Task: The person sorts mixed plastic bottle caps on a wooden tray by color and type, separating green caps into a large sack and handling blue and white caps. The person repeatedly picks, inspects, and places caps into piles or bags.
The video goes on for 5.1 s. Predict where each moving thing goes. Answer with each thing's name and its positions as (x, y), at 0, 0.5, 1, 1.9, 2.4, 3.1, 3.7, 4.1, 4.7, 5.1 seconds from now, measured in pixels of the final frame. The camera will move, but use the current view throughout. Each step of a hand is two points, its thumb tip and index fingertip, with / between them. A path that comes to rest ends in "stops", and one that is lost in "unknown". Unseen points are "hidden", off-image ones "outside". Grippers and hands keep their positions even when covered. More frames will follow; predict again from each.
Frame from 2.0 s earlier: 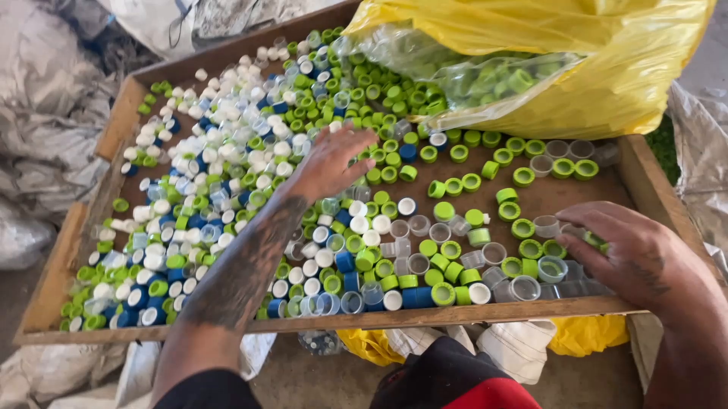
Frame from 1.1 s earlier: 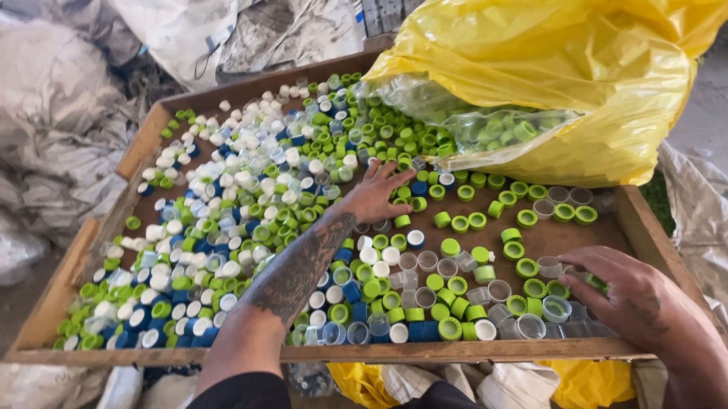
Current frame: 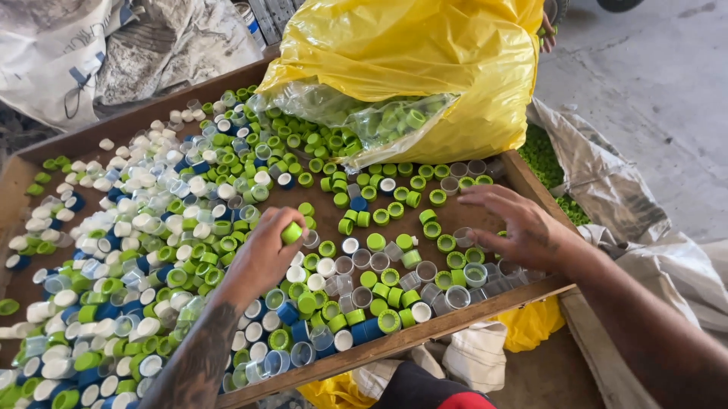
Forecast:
handful of green bottle caps: (291, 233) (287, 249) (284, 249) (281, 251) (284, 253) (287, 252) (304, 254) (292, 253) stops
left hand: (302, 240)/(305, 231) (295, 254)/(294, 242) (291, 252)/(287, 243) (287, 254)/(284, 244) (287, 254)/(285, 246) (293, 253)/(292, 243) (317, 250)/(320, 214) (304, 253)/(303, 231) (305, 261)/(307, 231) (299, 259)/(305, 236)
right hand: (465, 234)/(456, 201) (371, 221)/(358, 184) (367, 216)/(375, 206) (348, 250)/(336, 216) (345, 233)/(337, 229) (355, 243)/(347, 223) (326, 235)/(327, 216) (351, 197)/(347, 184) (340, 232)/(320, 217) (344, 242)/(315, 227)

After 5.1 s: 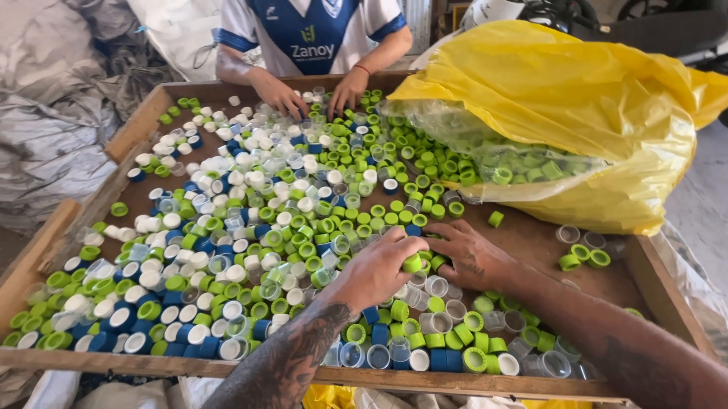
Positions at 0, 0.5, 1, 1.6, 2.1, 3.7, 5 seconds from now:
handful of green bottle caps: (413, 262) (407, 260) (368, 224) (375, 231) (382, 235) (395, 274) outside
handful of green bottle caps: hidden (434, 258) (440, 244) (439, 256) (445, 245) outside outside
left hand: (411, 269)/(425, 250) (410, 265)/(420, 248) (378, 209)/(385, 213) (352, 192)/(393, 209) (382, 205)/(387, 217) (382, 278)/(383, 267) outside/(689, 276)
right hand: (441, 268)/(418, 243) (436, 269)/(421, 244) (442, 250)/(426, 231) (443, 261)/(421, 238) (443, 254)/(428, 227) outside outside

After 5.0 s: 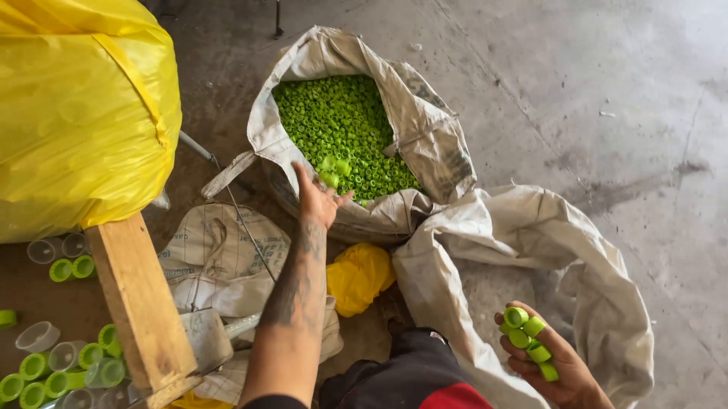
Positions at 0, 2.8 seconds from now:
right hand: (532, 327)/(510, 308) outside

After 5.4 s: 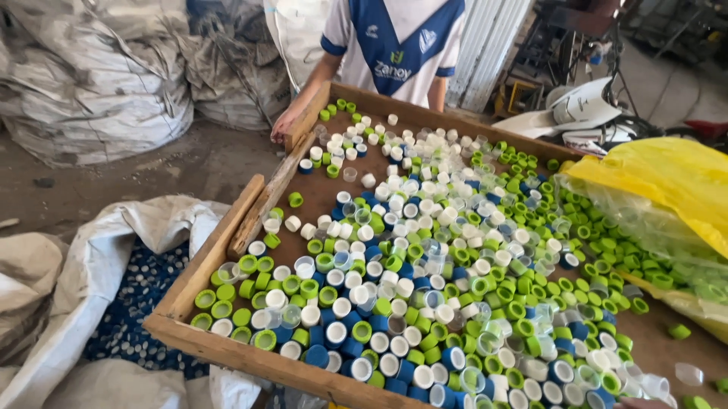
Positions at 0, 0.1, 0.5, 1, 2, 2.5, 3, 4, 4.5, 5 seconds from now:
handful of green bottle caps: hidden hidden hidden hidden hidden (484, 327) (536, 331) (514, 316) (556, 323) (541, 334)

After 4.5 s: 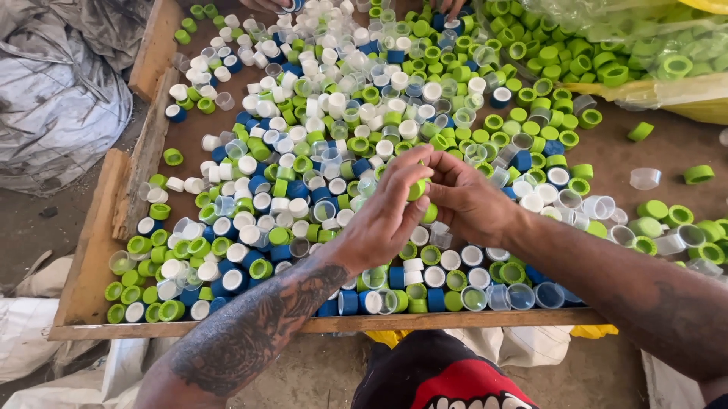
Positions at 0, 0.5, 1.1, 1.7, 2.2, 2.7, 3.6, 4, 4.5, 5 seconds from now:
handful of green bottle caps: (420, 193) (417, 208) (395, 198) (431, 202) (401, 203) (388, 198) (387, 200) (390, 201) (392, 195) (393, 203)
handful of green bottle caps: hidden hidden hidden hidden hidden hidden hidden (512, 150) (476, 153) (483, 153)
left hand: (432, 204)/(438, 173) (437, 220)/(438, 193) (400, 189)/(411, 183) (415, 212)/(437, 187) (413, 215)/(425, 182) (396, 210)/(409, 181) (396, 208)/(410, 182) (398, 211)/(413, 184) (401, 210)/(411, 181) (406, 215)/(411, 187)
right hand: (423, 183)/(419, 166) (425, 205)/(401, 202) (456, 195)/(450, 182) (429, 227)/(421, 206) (433, 195)/(435, 149) (506, 180)/(488, 146) (502, 167)/(500, 123) (514, 163)/(513, 156) (478, 167)/(490, 163) (579, 128)/(585, 132)

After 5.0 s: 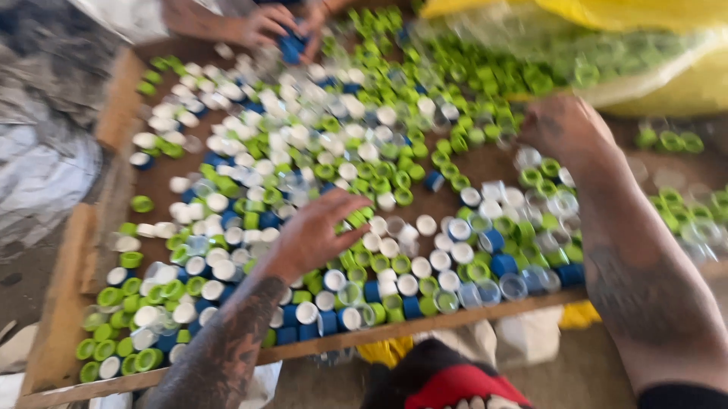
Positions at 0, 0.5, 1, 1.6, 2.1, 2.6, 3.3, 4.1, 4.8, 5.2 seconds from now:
handful of green bottle caps: (357, 218) (356, 220) (353, 221) (352, 218) (354, 216) (410, 180) (397, 178) (404, 177) (437, 196) (407, 185)
handful of green bottle caps: (435, 163) (441, 163) (414, 155) (411, 157) (468, 167) (451, 210) (430, 206) (463, 201) (456, 206) (468, 169)
left hand: (370, 227)/(372, 201) (367, 229)/(378, 201) (367, 227)/(376, 200) (365, 222)/(372, 195) (370, 226)/(375, 200) (427, 174)/(420, 159) (419, 169)/(414, 175) (436, 183)/(426, 162) (453, 203)/(454, 179) (429, 185)/(424, 167)
right hand: (516, 131)/(522, 134) (450, 170)/(422, 148) (414, 173)/(396, 138) (423, 164)/(404, 150) (454, 143)/(437, 141) (433, 178)/(419, 178) (414, 178)/(414, 186) (431, 164)/(437, 180) (439, 149)/(427, 175) (459, 133)/(458, 132)

